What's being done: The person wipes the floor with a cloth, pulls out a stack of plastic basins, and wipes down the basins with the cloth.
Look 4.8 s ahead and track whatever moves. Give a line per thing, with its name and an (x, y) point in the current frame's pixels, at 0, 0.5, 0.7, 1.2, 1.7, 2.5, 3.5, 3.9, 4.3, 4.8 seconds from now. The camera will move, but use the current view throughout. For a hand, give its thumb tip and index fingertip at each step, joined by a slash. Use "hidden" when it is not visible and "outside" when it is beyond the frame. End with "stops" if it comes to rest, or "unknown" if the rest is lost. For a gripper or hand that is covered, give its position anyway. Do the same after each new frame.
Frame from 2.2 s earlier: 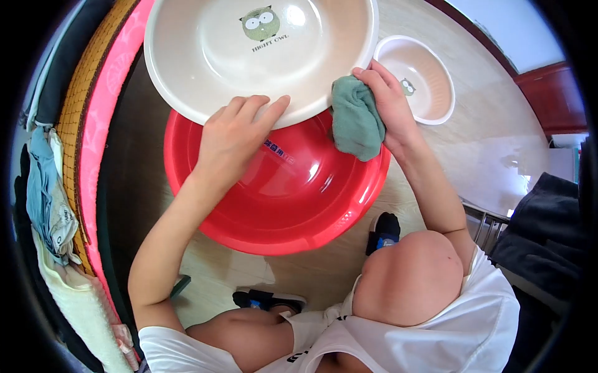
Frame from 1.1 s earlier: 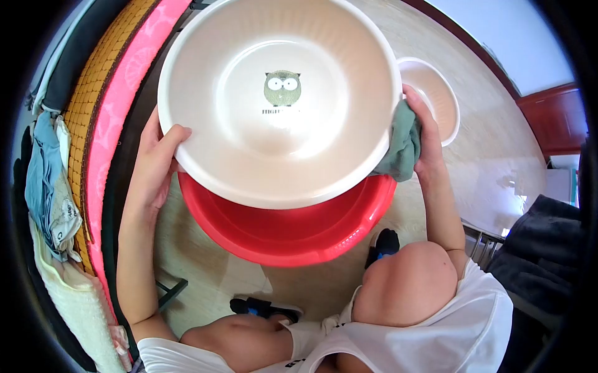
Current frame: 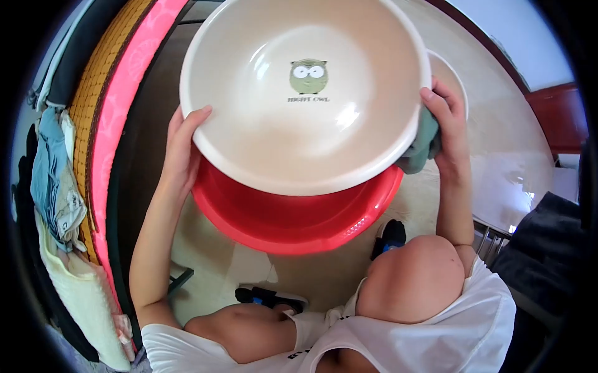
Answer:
large cream basin with owl print: (306, 86) (321, 108) (328, 117) (340, 135) (337, 133) (347, 142) (408, 41) (454, 86) (434, 91) (408, 106)
green cloth: (420, 142) (452, 129) (488, 63) (301, 100) (273, 116) (345, 218) (455, 159) (457, 161) (440, 152) (464, 155)
left hand: (207, 105)/(210, 95) (217, 123)/(227, 118) (226, 129)/(234, 118) (258, 158)/(256, 142) (242, 146)/(256, 146) (257, 142)/(255, 134) (356, 44)/(320, 22) (426, 70)/(407, 49) (422, 91)/(414, 84) (328, 222)/(322, 207)
right hand: (420, 90)/(412, 91) (487, 86)/(464, 70) (533, 45)/(509, 23) (242, 141)/(252, 137) (242, 188)/(251, 173) (311, 215)/(320, 187) (469, 123)/(448, 111) (471, 137)/(464, 132) (460, 131)/(451, 129) (485, 141)/(474, 132)

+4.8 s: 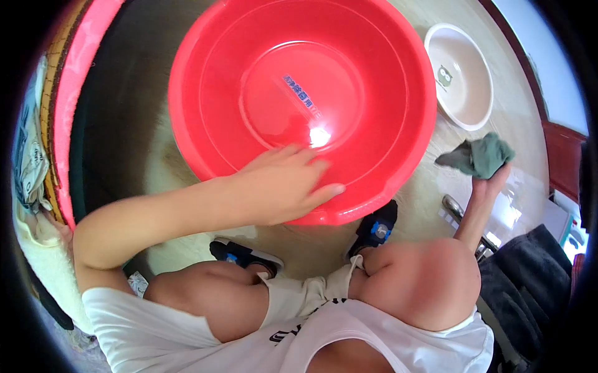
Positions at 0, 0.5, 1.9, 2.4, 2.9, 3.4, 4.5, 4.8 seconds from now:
green cloth: (480, 156) (505, 74) (282, 91) (290, 88) (295, 83) (299, 51) (290, 71) (308, 142)
left hand: (330, 195)/(325, 174) (300, 231)/(288, 202) (251, 94)/(254, 69) (232, 96)/(244, 66) (194, 73)/(182, 38) (201, 64)/(189, 37) stops
right hand: (505, 150)/(497, 137) (554, 65)/(527, 28) (319, 32)/(294, 41) (332, 39)/(322, 32) (289, 117)/(260, 100) (287, 69)/(269, 54) (288, 100)/(267, 86) (326, 157)/(302, 153)

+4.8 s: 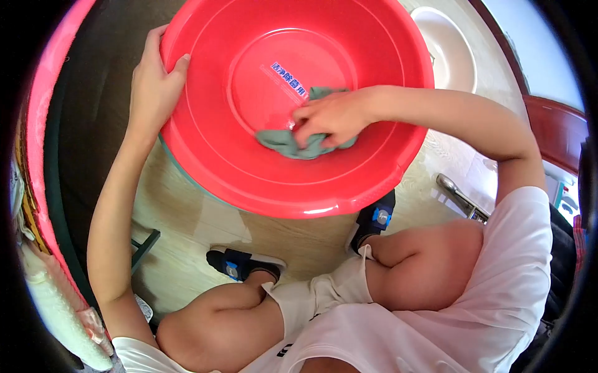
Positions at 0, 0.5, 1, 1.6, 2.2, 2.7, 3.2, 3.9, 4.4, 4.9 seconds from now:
green cloth: (305, 131) (338, 71) (280, 131) (246, 131) (257, 160) (214, 142) (247, 186) (266, 191) (235, 172) (236, 177)
left hand: (186, 52)/(173, 27) (186, 53)/(174, 29) (188, 51)/(174, 30) (191, 38)/(177, 26) (189, 41)/(175, 27) (189, 40)/(176, 29) (190, 41)/(178, 30) (174, 104)/(153, 79) (200, 18)/outside (181, 97)/(161, 76)
right hand: (325, 145)/(300, 143) (349, 90)/(325, 80) (281, 146)/(277, 124) (227, 114)/(238, 105) (267, 180)/(249, 141) (235, 173)/(212, 129) (285, 196)/(246, 176) (309, 212)/(258, 194) (279, 198)/(233, 177) (272, 205)/(230, 176)

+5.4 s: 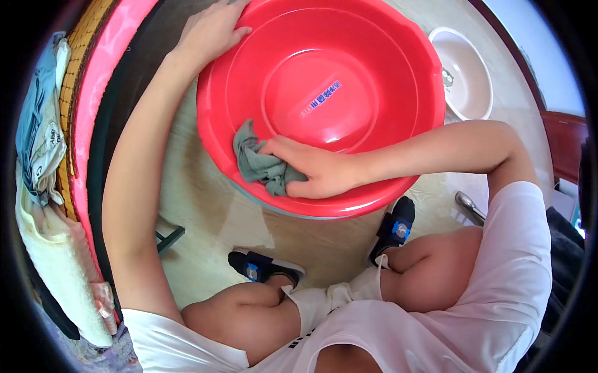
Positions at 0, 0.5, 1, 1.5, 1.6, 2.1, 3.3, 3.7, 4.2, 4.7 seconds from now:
green cloth: (263, 162) (263, 172) (260, 180) (262, 176) (262, 176) (268, 185) (258, 177) (259, 173) (253, 182) (264, 186)
large red plastic basin: (320, 100) (321, 108) (322, 107) (323, 106) (323, 107) (324, 107) (320, 107) (310, 103) (303, 106) (305, 110)
left hand: (245, 30)/(244, 2) (225, 113)/(205, 101) (242, 39)/(238, 15) (227, 123)/(211, 136) (226, 121)/(216, 138) (239, 41)/(226, 32) (237, 40)/(230, 24) (215, 88)/(186, 80) (214, 70)/(206, 51) (212, 102)/(187, 88)
right hand: (288, 193)/(261, 162) (289, 194)/(261, 170) (293, 204)/(265, 185) (289, 203)/(263, 179) (288, 203)/(262, 178) (295, 210)/(267, 182) (284, 202)/(259, 174) (282, 198)/(259, 170) (279, 206)/(254, 182) (292, 211)/(266, 185)

